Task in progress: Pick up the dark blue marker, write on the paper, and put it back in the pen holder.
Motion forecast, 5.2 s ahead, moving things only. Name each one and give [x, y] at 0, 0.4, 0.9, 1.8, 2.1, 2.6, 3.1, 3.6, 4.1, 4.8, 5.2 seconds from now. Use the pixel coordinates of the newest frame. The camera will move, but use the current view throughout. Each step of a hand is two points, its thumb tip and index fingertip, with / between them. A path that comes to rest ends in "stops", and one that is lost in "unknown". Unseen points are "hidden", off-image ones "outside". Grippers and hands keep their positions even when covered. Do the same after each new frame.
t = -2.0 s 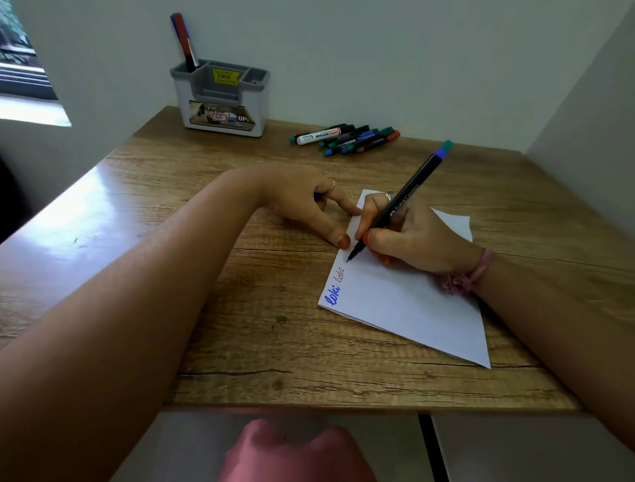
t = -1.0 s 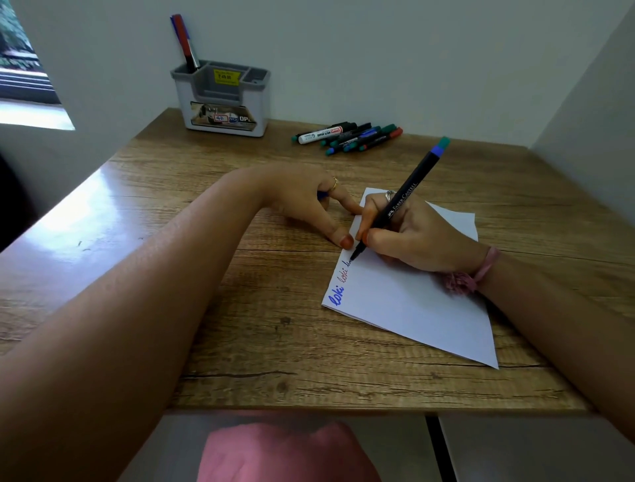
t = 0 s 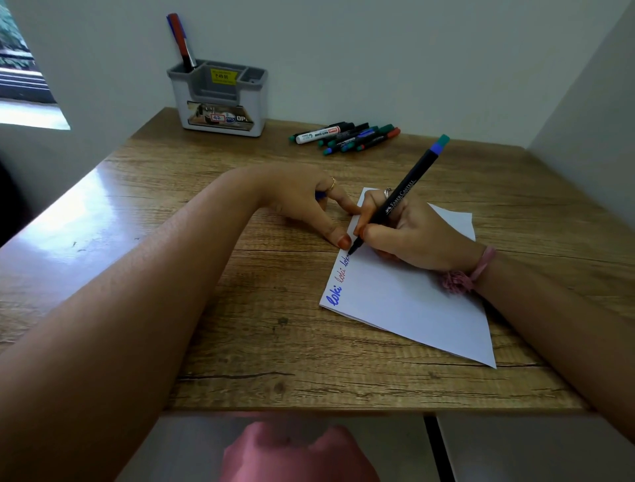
dark blue marker with black barrel: [398, 195] [397, 195] [424, 170] [421, 175] [416, 164] [383, 144] [389, 154] [322, 91] [219, 34] [158, 8] [180, 54]
dark blue marker cap: [319, 195] [320, 195] [320, 185] [349, 169] [361, 156] [340, 118] [353, 124] [285, 42] outside outside [167, 19]
left hand: [351, 236]/[365, 209] [353, 236]/[366, 209] [352, 214]/[354, 187] [352, 178]/[355, 161] [368, 154]/[358, 140] [336, 102]/[337, 95] [351, 109]/[353, 96] [305, 66]/[276, 21] [204, 15]/outside outside [164, 26]/outside
right hand: [357, 232]/[358, 233] [356, 230]/[358, 231] [370, 197]/[374, 195] [394, 168]/[398, 167] [415, 158]/[384, 145] [396, 154]/[399, 147] [406, 159]/[386, 163] [373, 184]/[371, 159] [355, 222]/[357, 184] [364, 213]/[351, 175] [374, 208]/[346, 176]

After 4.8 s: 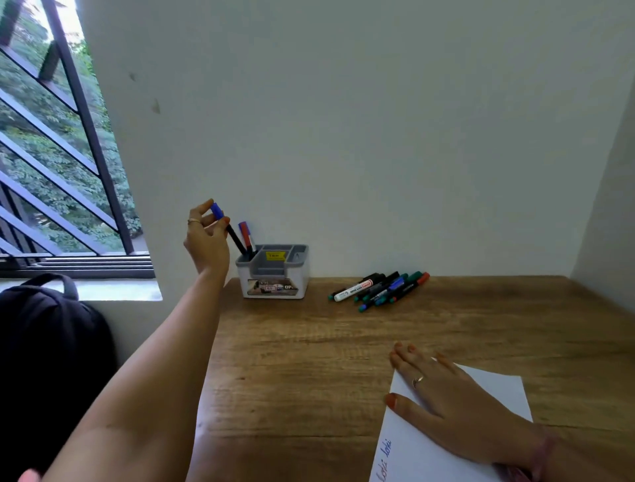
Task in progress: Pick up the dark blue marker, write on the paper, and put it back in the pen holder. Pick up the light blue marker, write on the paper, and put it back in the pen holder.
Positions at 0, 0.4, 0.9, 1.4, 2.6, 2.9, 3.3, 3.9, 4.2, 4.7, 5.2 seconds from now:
dark blue marker with black barrel: [233, 235] [245, 251] stops
dark blue marker cap: [217, 212] [238, 233] [242, 235] stops
light blue marker with black barrel: [382, 292] [382, 292] [382, 292] [382, 292] [367, 276] [388, 268] [392, 287] [445, 335] [443, 331] [456, 317] [460, 312]
light blue marker cap: [396, 283] [396, 283] [396, 283] [396, 283] [387, 271] [415, 262] [431, 291] [460, 378] [420, 357] hidden hidden
left hand: [224, 218]/[211, 203] [236, 235]/[230, 221] [232, 239]/[220, 226] [318, 256]/[323, 251] [352, 278]/[350, 275] [353, 273]/[350, 266] [341, 278]/[346, 280] [413, 312]/[419, 329] [447, 384]/[451, 378] [441, 332]/[455, 353] [449, 333]/[462, 352]
right hand: [395, 398]/[383, 342] [402, 399]/[378, 342] [405, 399]/[378, 341] [393, 396]/[383, 344] [390, 395]/[389, 347] [392, 387]/[390, 346] [457, 310]/[434, 321] [433, 331]/[426, 356] [423, 343]/[406, 342] [446, 321]/[413, 319] [451, 316]/[418, 319]

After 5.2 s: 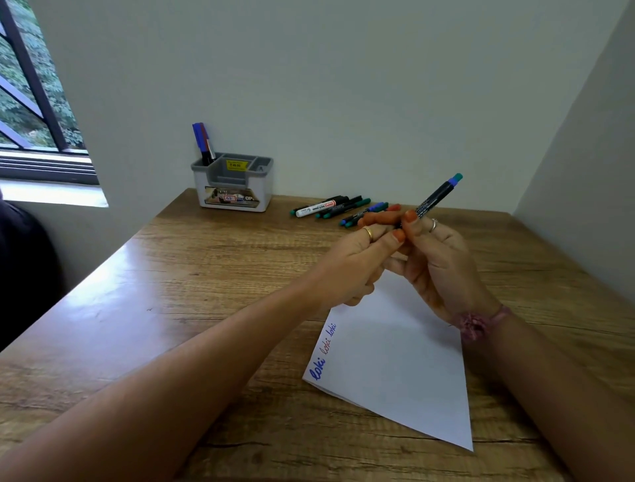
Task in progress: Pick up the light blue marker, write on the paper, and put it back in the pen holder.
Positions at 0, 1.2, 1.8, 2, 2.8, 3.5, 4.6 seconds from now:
light blue marker with black barrel: [414, 215] [370, 268] [369, 271] [369, 272] [373, 267] [372, 263] [410, 237]
light blue marker cap: hidden [316, 272] [316, 272] [316, 272] [318, 270] [318, 269] [337, 251]
left hand: [401, 231]/[409, 248] [338, 306]/[352, 272] [336, 299]/[348, 268] [338, 301]/[349, 269] [340, 290]/[348, 267] [339, 288]/[350, 267] [341, 250]/[329, 266]
right hand: [405, 215]/[374, 218] [345, 301]/[341, 297] [339, 304]/[341, 302] [340, 302]/[339, 302] [344, 297]/[344, 300] [343, 293]/[345, 295] [393, 234]/[386, 235]

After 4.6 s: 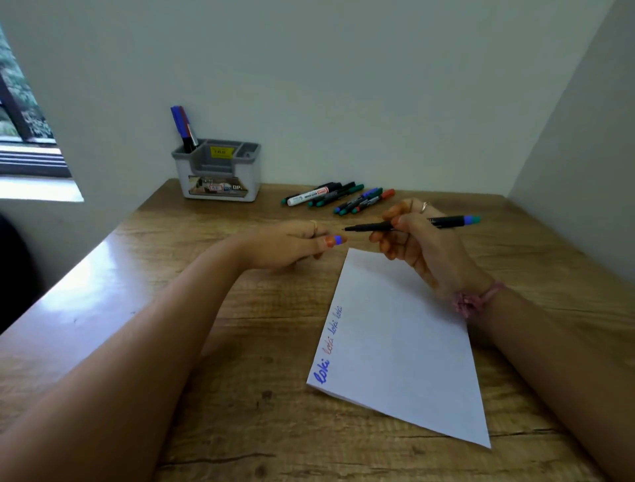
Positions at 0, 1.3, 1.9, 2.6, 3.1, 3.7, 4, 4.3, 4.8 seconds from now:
light blue marker with black barrel: [414, 224] [388, 229] [361, 209] [358, 221] [296, 182] [180, 91] [155, 98] [168, 124] [183, 142]
light blue marker cap: [335, 241] [328, 239] [324, 190] [327, 199] [272, 147] [155, 55] [128, 59] [150, 90] [177, 121]
left hand: [338, 239]/[326, 256] [334, 245]/[343, 236] [323, 175]/[313, 172] [331, 191]/[321, 178] [289, 163]/[267, 122] [174, 76]/[139, 34] [146, 75]/[113, 38] [164, 103]/[138, 70] [182, 136]/[156, 109]
right hand: [394, 221]/[387, 222] [375, 228]/[372, 221] [372, 222]/[376, 215] [374, 226]/[362, 220] [337, 283]/[332, 240] [341, 285]/[328, 243] [340, 281]/[324, 239] stops

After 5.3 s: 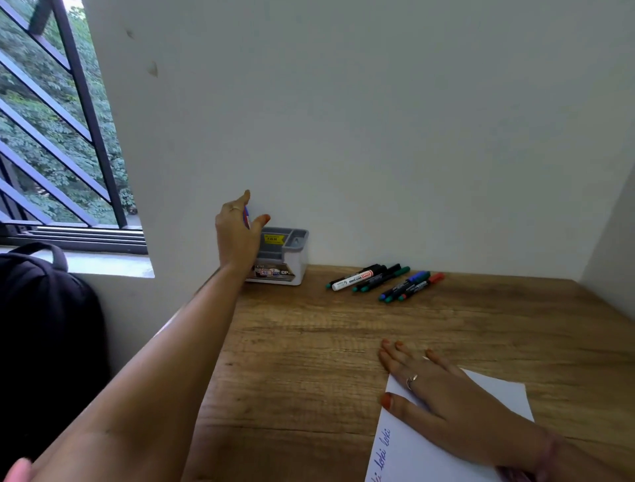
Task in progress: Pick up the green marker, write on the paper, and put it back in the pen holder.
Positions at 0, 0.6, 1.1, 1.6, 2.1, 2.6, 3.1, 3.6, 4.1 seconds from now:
green marker with black barrel: [408, 287] [408, 287] [409, 287] [391, 272] [383, 307] [427, 349] [440, 328] [468, 331] [450, 375]
green marker cap: hidden hidden [426, 279] [408, 282] [421, 337] [390, 377] [368, 350] [351, 329] [361, 369]
left hand: [265, 214]/[245, 192] [387, 277]/[383, 267] [394, 296]/[387, 290] [380, 263]/[376, 263] [335, 263]/[340, 268] [405, 304]/[417, 327] [429, 336]/[451, 341] [386, 322]/[386, 329] [395, 405]/[403, 377]
right hand: [389, 399]/[369, 341] [385, 397]/[377, 344] [385, 397]/[376, 345] [387, 397]/[378, 346] [425, 327]/[406, 329] [417, 350]/[418, 368] [438, 330]/[404, 330] [445, 328]/[433, 324] [423, 381]/[399, 395]

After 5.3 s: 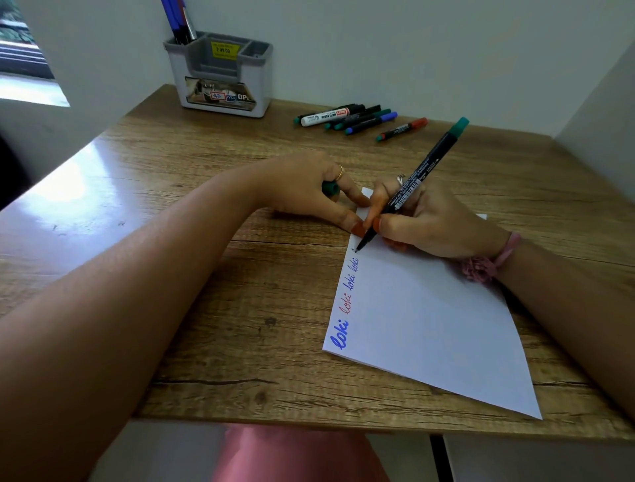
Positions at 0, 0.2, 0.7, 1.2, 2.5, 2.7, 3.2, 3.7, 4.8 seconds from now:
green marker with black barrel: [412, 185] [412, 182] [414, 182] [415, 179] [420, 171] [449, 151] [435, 142] [405, 155] [380, 132]
green marker cap: [330, 188] [330, 188] [330, 188] [331, 187] [332, 188] [331, 180] [341, 155] [338, 159] [347, 90]
left hand: [364, 222]/[372, 201] [366, 222]/[372, 200] [365, 222]/[374, 199] [365, 224]/[372, 202] [366, 216]/[377, 201] [371, 204]/[380, 185] [341, 166]/[350, 153] [349, 167]/[362, 154] [358, 104]/[361, 79]
right hand: [371, 222]/[365, 222] [373, 221]/[370, 221] [376, 220]/[371, 217] [376, 219]/[371, 215] [372, 203]/[373, 205] [412, 163]/[394, 169] [415, 137]/[415, 138] [402, 163]/[398, 141] [397, 153]/[384, 180]

